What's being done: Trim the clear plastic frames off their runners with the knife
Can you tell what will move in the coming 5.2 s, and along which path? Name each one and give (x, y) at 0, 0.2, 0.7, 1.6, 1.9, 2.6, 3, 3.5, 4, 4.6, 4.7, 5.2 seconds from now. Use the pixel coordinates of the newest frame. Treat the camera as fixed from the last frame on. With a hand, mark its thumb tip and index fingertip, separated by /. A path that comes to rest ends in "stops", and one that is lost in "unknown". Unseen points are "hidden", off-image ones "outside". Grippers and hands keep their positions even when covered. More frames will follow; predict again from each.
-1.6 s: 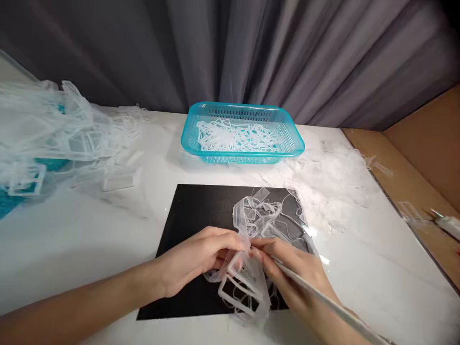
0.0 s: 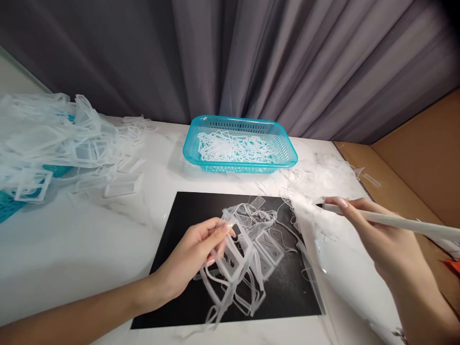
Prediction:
craft knife with white wrapped handle: (392, 221) (380, 245) (306, 246) (305, 245) (303, 246) (318, 288) (317, 229) (356, 212) (284, 243) (300, 235) (312, 234) (329, 247)
bunch of clear plastic frames on runners: (241, 259) (241, 261) (247, 259) (245, 264) (245, 264) (247, 263) (242, 266) (233, 261) (235, 267) (239, 262) (240, 262) (239, 256)
left hand: (231, 222)/(230, 241) (234, 229)/(238, 244) (242, 258)/(255, 246) (242, 259)/(255, 242) (241, 260)/(254, 243) (244, 270)/(259, 238) (235, 245)/(245, 251) (219, 227)/(225, 236) (234, 231)/(236, 224) (261, 248)/(262, 256) (260, 252)/(259, 258) (260, 256)/(257, 261)
right hand: (335, 204)/(328, 206) (316, 213)/(307, 221) (274, 232)/(255, 244) (272, 234)/(260, 257) (271, 235)/(259, 259) (257, 252)/(253, 269) (296, 216)/(290, 230) (337, 196)/(337, 204) (285, 219)/(283, 240) (287, 219)/(281, 238) (293, 217)/(282, 232) (292, 227)/(280, 241)

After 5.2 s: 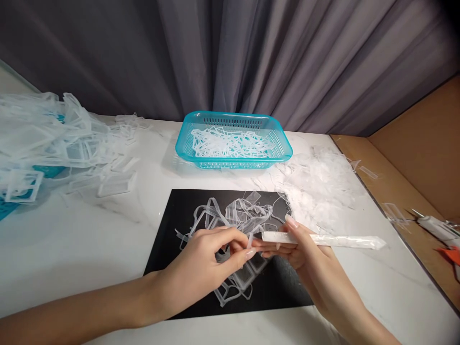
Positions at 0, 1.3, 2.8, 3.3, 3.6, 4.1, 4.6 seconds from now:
craft knife with white wrapped handle: (320, 240) (315, 240) (318, 248) (323, 251) (336, 259) (336, 292) (336, 294)
left hand: (253, 251)/(250, 256) (241, 248)/(250, 223) (244, 254)/(254, 225) (245, 260)/(261, 229) (247, 257)/(259, 228) (245, 245)/(252, 226) (240, 243)/(255, 230)
right hand: (284, 221)/(272, 235) (276, 231)/(268, 237) (265, 242)/(277, 258) (265, 242)/(276, 259) (269, 242)/(273, 261) (267, 255)/(266, 267) (266, 255)/(266, 267)

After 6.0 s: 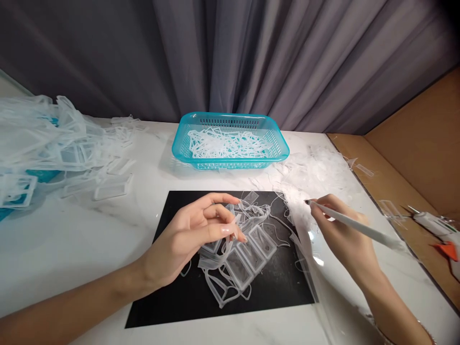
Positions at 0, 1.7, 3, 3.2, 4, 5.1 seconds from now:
craft knife with white wrapped handle: (352, 223) (365, 232) (321, 279) (327, 296) outside outside
bunch of clear plastic frames on runners: (236, 256) (236, 256) (226, 305) (229, 298) (222, 295) (216, 302)
right hand: (310, 206)/(314, 215) (308, 209)/(311, 214) (265, 284)/(278, 287) (261, 293)/(272, 296) (226, 324)/(237, 340) (222, 338)/outside

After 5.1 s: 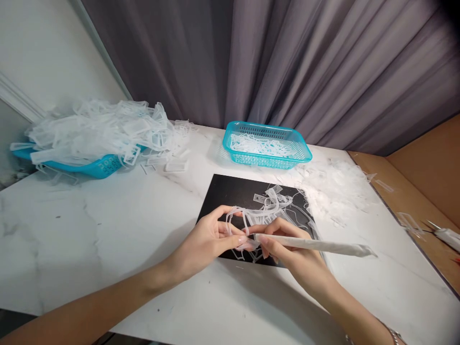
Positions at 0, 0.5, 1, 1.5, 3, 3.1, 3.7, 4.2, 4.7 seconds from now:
craft knife with white wrapped handle: (313, 244) (316, 250) (314, 242) (306, 237) (299, 226) (299, 226) (308, 223) (306, 226) (325, 234)
bunch of clear plastic frames on runners: (253, 228) (253, 228) (253, 228) (253, 226) (263, 220) stops
single clear plastic frame: hidden hidden hidden hidden (266, 246) (266, 245) (261, 246) (257, 253) (255, 249)
left hand: (249, 235)/(244, 214) (249, 233)/(244, 218) (252, 237)/(247, 224) (251, 239)/(246, 223) (258, 241)/(261, 237) (257, 239)/(257, 233) (250, 230)/(250, 230) (259, 239)/(256, 252) (257, 236)/(257, 251)
right hand: (261, 235)/(270, 250) (262, 236)/(271, 250) (263, 233)/(271, 246) (263, 235)/(272, 246) (272, 233)/(281, 239) (272, 232)/(281, 239) (280, 226)/(286, 231) (275, 231)/(281, 238) (276, 227)/(282, 239)

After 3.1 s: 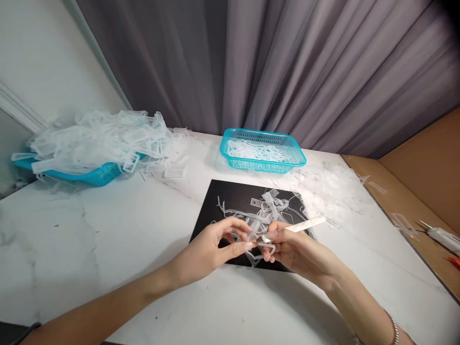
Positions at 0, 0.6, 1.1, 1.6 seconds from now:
craft knife with white wrapped handle: (293, 229) (302, 226) (299, 229) (317, 236)
single clear plastic frame: (262, 248) (257, 249) (253, 256) (251, 252)
left hand: (253, 243)/(253, 237) (246, 234)/(246, 234) (255, 242)/(252, 256) (252, 239)/(253, 255)

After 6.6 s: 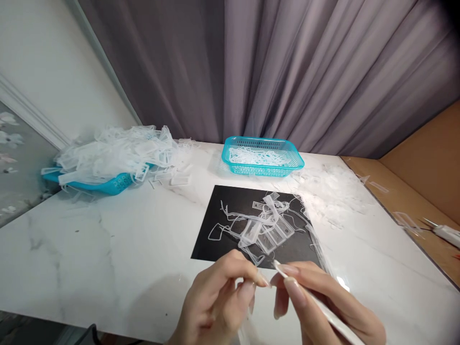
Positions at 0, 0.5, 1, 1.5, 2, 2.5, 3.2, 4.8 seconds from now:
craft knife with white wrapped handle: hidden hidden (346, 313) (310, 324) (312, 320) (315, 316) (357, 284) (393, 207)
single clear plastic frame: (246, 321) (223, 312) (223, 313) (220, 296) (223, 290) (225, 292) (243, 259) hidden
left hand: (248, 281)/(263, 295) (245, 270)/(250, 298) (248, 272)/(251, 297) (245, 278)/(246, 289) (242, 279)/(249, 281) (248, 279)/(245, 278) (246, 247)/(253, 258) (270, 286)/(288, 285)

